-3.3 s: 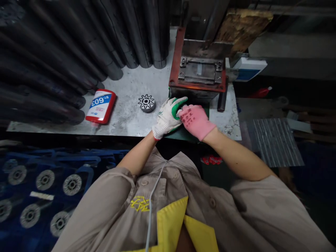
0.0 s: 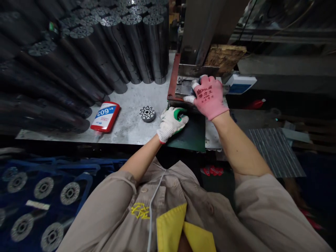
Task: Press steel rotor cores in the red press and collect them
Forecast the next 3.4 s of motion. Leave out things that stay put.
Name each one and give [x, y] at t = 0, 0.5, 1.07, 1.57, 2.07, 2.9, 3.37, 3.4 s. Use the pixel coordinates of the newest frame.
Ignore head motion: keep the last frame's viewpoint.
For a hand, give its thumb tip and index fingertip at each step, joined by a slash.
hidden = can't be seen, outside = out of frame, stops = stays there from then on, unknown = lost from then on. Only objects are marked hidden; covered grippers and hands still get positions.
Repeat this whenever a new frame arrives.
round slotted steel rotor core: [180, 116] [181, 119] [181, 118] [180, 118] [187, 120] [186, 127] [187, 124] [188, 128]
left hand: [187, 116]/[185, 111] [187, 124]/[186, 110] stops
right hand: [185, 89]/[193, 87] [188, 120]/[184, 121] [190, 118]/[188, 114] [195, 129]/[191, 126] [182, 127]/[190, 109] [199, 121]/[198, 115] stops

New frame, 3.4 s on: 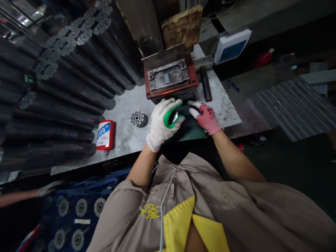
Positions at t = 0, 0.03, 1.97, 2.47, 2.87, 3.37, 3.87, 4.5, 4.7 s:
round slotted steel rotor core: [174, 118] [177, 121] outside outside outside hidden hidden hidden hidden
round slotted steel rotor core: [138, 119] [138, 119] [138, 119] [138, 119] [140, 117] [166, 115] [172, 115] [173, 114] [172, 116]
left hand: [184, 117]/[181, 104] [185, 118]/[182, 106] outside [79, 239]/[65, 245] [150, 120]/[136, 109] [174, 118]/[167, 103] [181, 118]/[168, 103] [181, 118]/[170, 103] [179, 117]/[171, 104]

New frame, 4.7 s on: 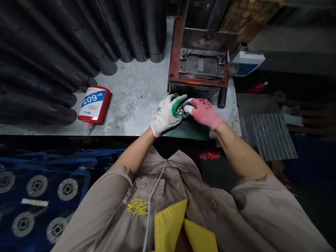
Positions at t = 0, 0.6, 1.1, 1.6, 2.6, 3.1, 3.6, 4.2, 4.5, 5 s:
left hand: [188, 113]/[185, 96] [191, 115]/[183, 95] [187, 113]/[183, 95] [192, 114]/[183, 95] [187, 114]/[185, 97] [187, 106]/[184, 95] [191, 114]/[184, 96] [191, 114]/[183, 97] [188, 113]/[185, 98] [190, 110]/[183, 97]

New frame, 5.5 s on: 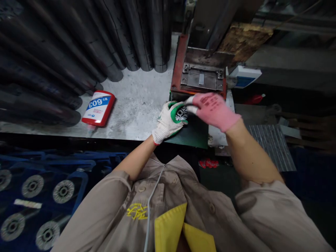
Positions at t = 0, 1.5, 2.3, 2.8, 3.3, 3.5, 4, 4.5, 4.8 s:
left hand: [189, 122]/[182, 103] [191, 121]/[185, 103] [188, 122]/[185, 105] [189, 115]/[187, 105] [191, 122]/[184, 104] [190, 123]/[185, 105] [190, 123]/[186, 106] [187, 121]/[186, 106] [189, 116]/[186, 104]
right hand: [189, 105]/[188, 101] [190, 106]/[188, 105] [187, 111]/[185, 110] [187, 96]/[195, 90] [189, 108]/[188, 107] [187, 115]/[186, 113] [192, 88]/[195, 88] [185, 116]/[183, 118] [191, 83]/[202, 80]

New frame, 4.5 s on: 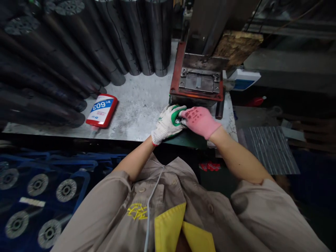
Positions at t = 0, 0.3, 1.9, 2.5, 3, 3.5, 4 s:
left hand: [187, 123]/[186, 108] [188, 117]/[186, 106] [188, 122]/[185, 105] [190, 117]/[188, 106] [192, 124]/[187, 106] [190, 125]/[187, 106] [192, 119]/[187, 111]
right hand: [185, 118]/[183, 120] [189, 86]/[201, 83] [186, 116]/[183, 115] [189, 86]/[202, 83] [190, 116]/[188, 115] [194, 89]/[202, 85] [194, 110]/[188, 105]

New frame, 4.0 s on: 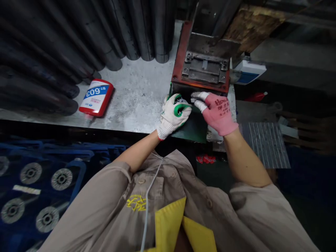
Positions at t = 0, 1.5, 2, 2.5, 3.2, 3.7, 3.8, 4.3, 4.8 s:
round slotted steel rotor core: [181, 110] [183, 109] [183, 109] [183, 105] [184, 108] [185, 102] [185, 103] [182, 109] [183, 110]
left hand: [192, 111]/[187, 103] [190, 116]/[187, 95] [191, 117]/[187, 96] [191, 111]/[188, 96] [188, 114]/[189, 97] [192, 104]/[189, 98] [192, 105]/[189, 99] [188, 116]/[189, 97] [188, 117]/[190, 98]
right hand: [196, 101]/[189, 96] [191, 95]/[188, 94] unknown

